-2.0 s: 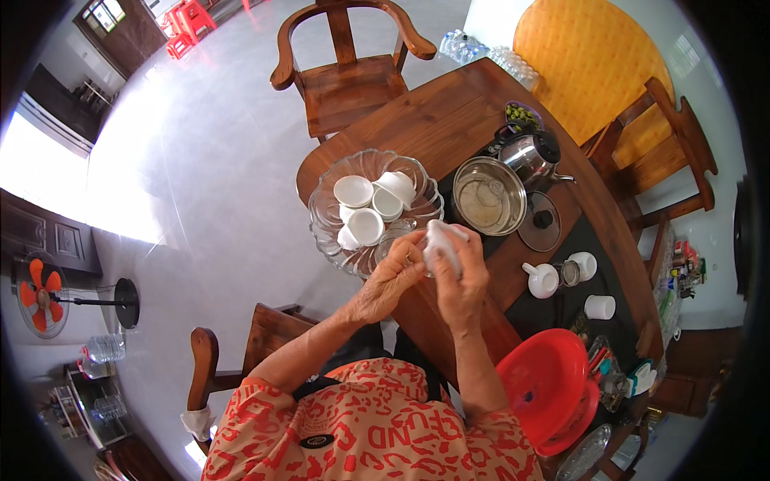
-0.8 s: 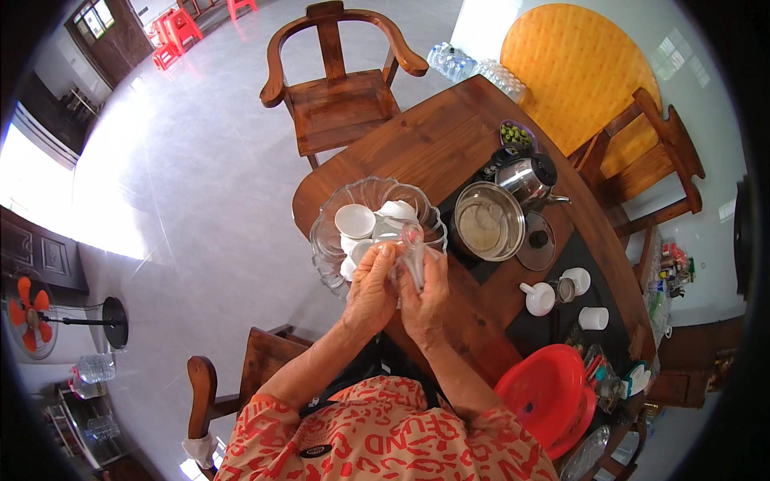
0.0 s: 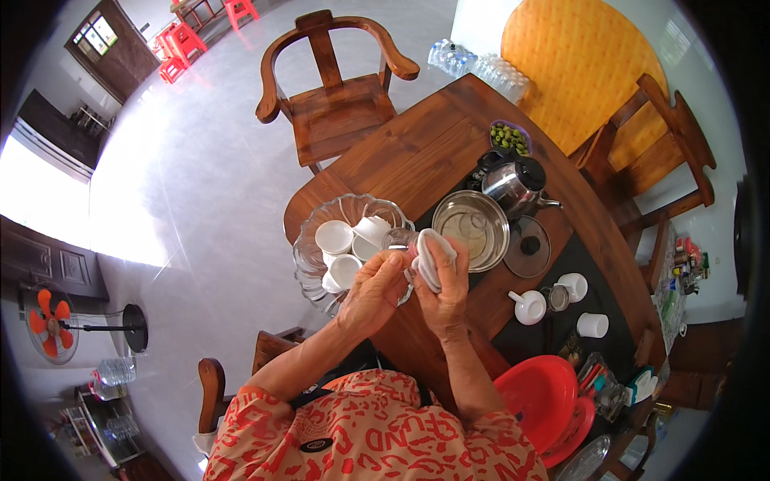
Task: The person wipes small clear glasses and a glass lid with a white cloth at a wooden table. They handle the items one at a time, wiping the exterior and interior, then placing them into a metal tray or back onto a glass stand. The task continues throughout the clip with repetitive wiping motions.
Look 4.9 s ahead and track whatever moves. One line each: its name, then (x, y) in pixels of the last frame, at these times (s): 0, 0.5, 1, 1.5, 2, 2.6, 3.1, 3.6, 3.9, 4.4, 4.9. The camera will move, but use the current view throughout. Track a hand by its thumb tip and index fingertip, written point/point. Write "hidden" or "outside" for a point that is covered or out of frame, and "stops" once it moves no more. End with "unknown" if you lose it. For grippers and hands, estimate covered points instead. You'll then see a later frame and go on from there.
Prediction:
white cloth: (431, 257) (418, 260) (378, 255) (380, 270) (394, 279) (385, 295) (385, 276) (393, 289) (375, 290) (384, 325) (399, 283)
small clear glass: (403, 242) (396, 230) (372, 244) (365, 261) (363, 266) (364, 285) (365, 290) (372, 298) (363, 298) (363, 303) (367, 294)
left hand: (389, 259)/(402, 256) (372, 239)/(394, 248) (366, 242)/(384, 243) (372, 272)/(382, 273) (373, 285)/(368, 261) (378, 304)/(375, 254) (373, 321)/(372, 278) (370, 325)/(383, 281) (362, 325)/(380, 290) (369, 328)/(377, 289) (366, 323)/(379, 274)
right hand: (413, 272)/(422, 243) (408, 266)/(416, 243) (375, 274)/(372, 246) (384, 286)/(377, 256) (397, 297)/(386, 267) (383, 301)/(380, 290) (377, 280)/(381, 253) (381, 294)/(388, 273) (371, 297)/(375, 274) (368, 311)/(372, 300) (381, 282)/(394, 271)

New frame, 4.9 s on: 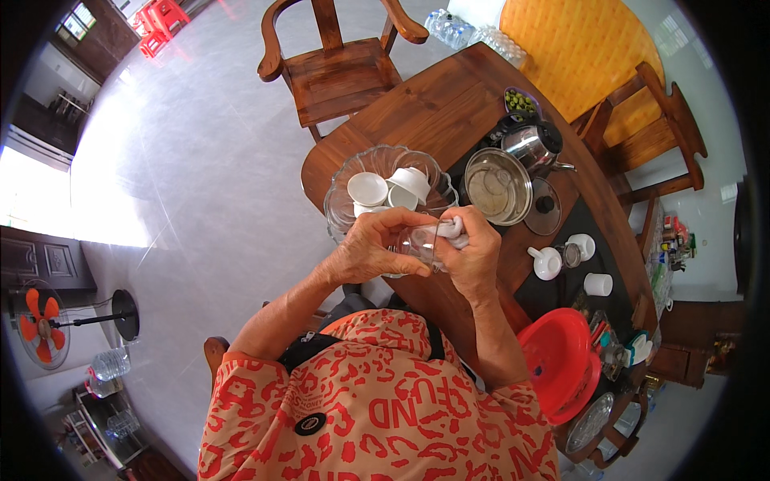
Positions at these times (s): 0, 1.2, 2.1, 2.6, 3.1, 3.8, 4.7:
white cloth: (452, 231) (443, 230) (452, 207) (435, 202) (431, 225) (438, 261) (441, 292)
small clear glass: (421, 243) (427, 230) (442, 213) (421, 181) (423, 183) (462, 222) (483, 240)
left hand: (424, 274)/(434, 221) (423, 221)/(426, 203) (420, 222)/(429, 228) (396, 191)/(407, 192) (403, 190)/(417, 191) (445, 220)/(452, 223) (469, 257)/(479, 248)
right hand: (433, 230)/(447, 219) (437, 227)/(446, 213) (461, 209)/(461, 185) (437, 210)/(452, 182) (420, 238)/(421, 211) (442, 268)/(457, 246) (483, 248)/(482, 220)

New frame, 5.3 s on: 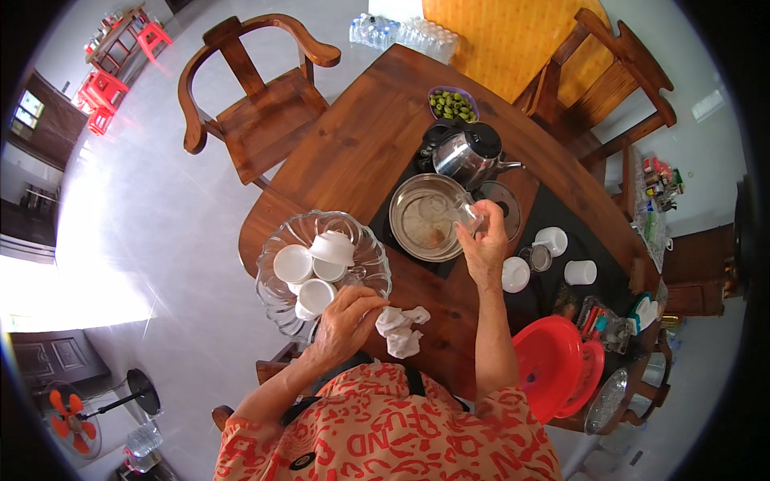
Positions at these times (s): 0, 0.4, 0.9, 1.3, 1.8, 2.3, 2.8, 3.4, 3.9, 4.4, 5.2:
small clear glass: (469, 216) (441, 207) (436, 209) stops
small clear glass: (350, 314) (350, 314) (350, 314) (350, 314) (350, 314) (355, 317) (332, 305) (302, 295) (327, 292) (320, 269) (335, 290)
left hand: (381, 312)/(384, 301) (386, 334)/(392, 321) (401, 334)/(408, 321) (397, 347)/(407, 333) (334, 337)/(328, 331) (348, 333)/(341, 329) (330, 331)/(312, 276) (288, 312)/(300, 268) (304, 304)/(314, 270) (332, 324)/(326, 321) (336, 330)/(302, 281)
right hand: (456, 227)/(475, 204) (444, 217)/(454, 187) (435, 221)/(453, 182) (446, 223)/(462, 196) (365, 316)/(376, 308) (369, 313)/(382, 320) (346, 293)/(365, 303) (326, 295)/(333, 296) (342, 296)/(333, 267) (334, 291)/(336, 239) (348, 282)/(343, 268)

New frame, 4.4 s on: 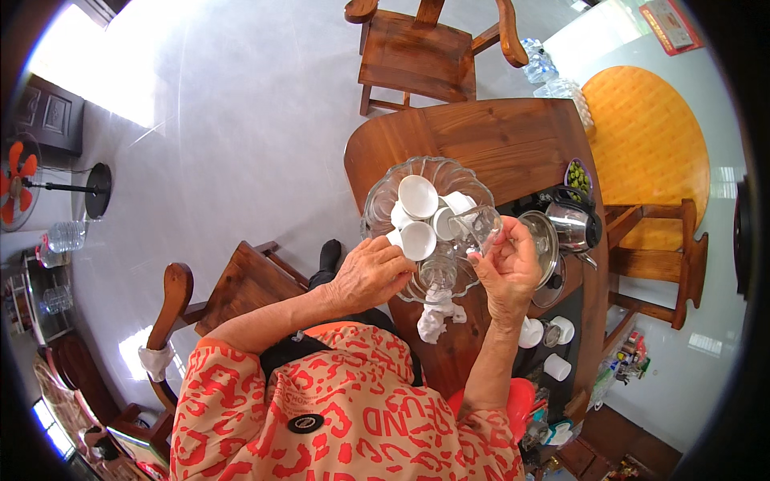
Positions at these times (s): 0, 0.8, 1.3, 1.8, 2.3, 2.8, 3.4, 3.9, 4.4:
white cloth: (438, 314) (438, 314) (434, 311) (496, 301) (451, 294) (440, 296) (453, 282) (448, 304) (447, 301)
small clear glass: (475, 231) (470, 258) (443, 277) (450, 285) (440, 279) (447, 277) stops
left hand: (408, 275)/(411, 269) (423, 286)/(435, 224) (436, 295)/(446, 247) (439, 310)/(461, 261) (439, 301)/(449, 260) (448, 256)/(453, 257) (447, 242)/(454, 259) (455, 246)/(456, 265) (451, 252)/(452, 269)
right hand: (465, 256)/(499, 217) (489, 260)/(477, 241) (434, 321)/(455, 299) (482, 318)/(516, 301) (455, 325)/(458, 296) (435, 320)/(444, 279) (453, 303)/(453, 279) (442, 321)/(450, 289) (444, 311)/(453, 285)

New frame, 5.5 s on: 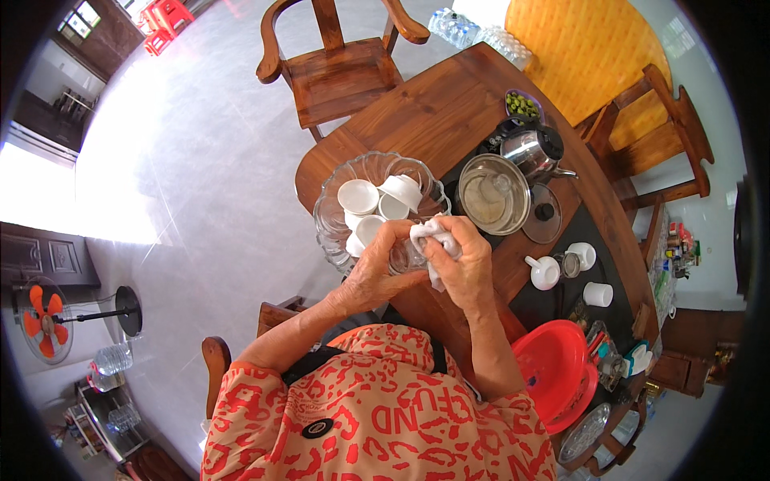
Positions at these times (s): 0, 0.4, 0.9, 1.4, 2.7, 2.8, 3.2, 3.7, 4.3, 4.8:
white cloth: (433, 244) (435, 244) (430, 240) (431, 224) (412, 211) (452, 212) (399, 234) (383, 239) (412, 235) (415, 220)
small clear glass: (408, 254) (413, 260) hidden hidden (397, 227) (403, 226) (400, 223) (396, 220) (391, 215) (396, 209)
left hand: (424, 276)/(416, 228) (414, 269)/(421, 235) (423, 254)/(433, 243) (411, 256)/(418, 254) (389, 239)/(393, 245) (387, 233)/(392, 239) (385, 232)/(392, 234) (378, 233)/(385, 235) (363, 222)/(374, 220) (363, 209)/(390, 204)
right hand: (425, 244)/(432, 223) (427, 247)/(426, 229) (418, 251)/(433, 235) (431, 230)/(433, 209) (424, 223)/(428, 194) (453, 212)/(463, 183) (399, 247)/(392, 226) (387, 255)/(378, 234) (428, 229)/(421, 196) (418, 221)/(426, 187)

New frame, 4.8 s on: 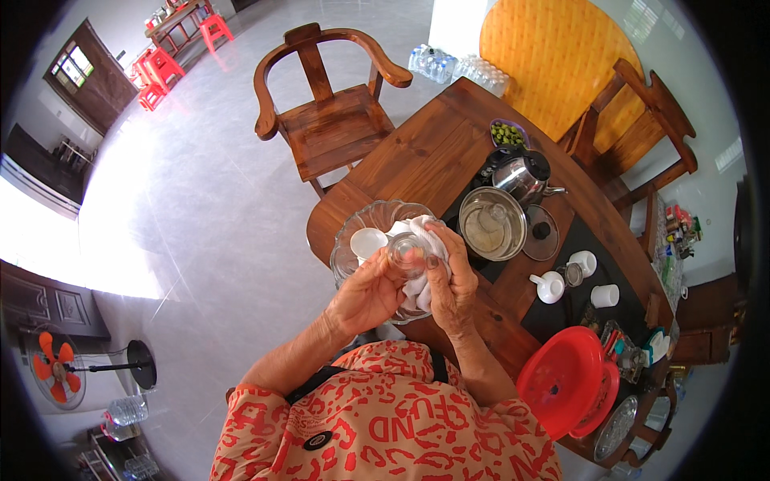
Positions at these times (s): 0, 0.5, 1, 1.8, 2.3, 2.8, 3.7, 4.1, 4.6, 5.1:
white cloth: (426, 259) (422, 282) (415, 278) (431, 273) (410, 278) (419, 273) (439, 277) (454, 295) (472, 308) (485, 336)
small clear glass: (408, 251) (404, 245) (406, 251) (412, 242) (415, 249) (419, 250) (426, 253) (456, 250) (477, 268) (495, 284)
left hand: (379, 254)/(402, 248) (379, 248)/(400, 239) (384, 256)/(393, 256) (385, 248)/(399, 253) (395, 253)/(405, 258) (405, 278)/(412, 286) (403, 256)/(409, 262) (438, 266)/(448, 268) (457, 274)/(465, 278) (476, 287)/(484, 291)
right hand: (429, 260)/(431, 229) (423, 294)/(422, 273) (413, 291)/(413, 277) (427, 275)/(431, 264) (414, 282)/(410, 277) (425, 284)/(418, 264) (448, 276)/(444, 243) (451, 298)/(449, 273) (470, 326)/(472, 299) (489, 311)/(512, 275)

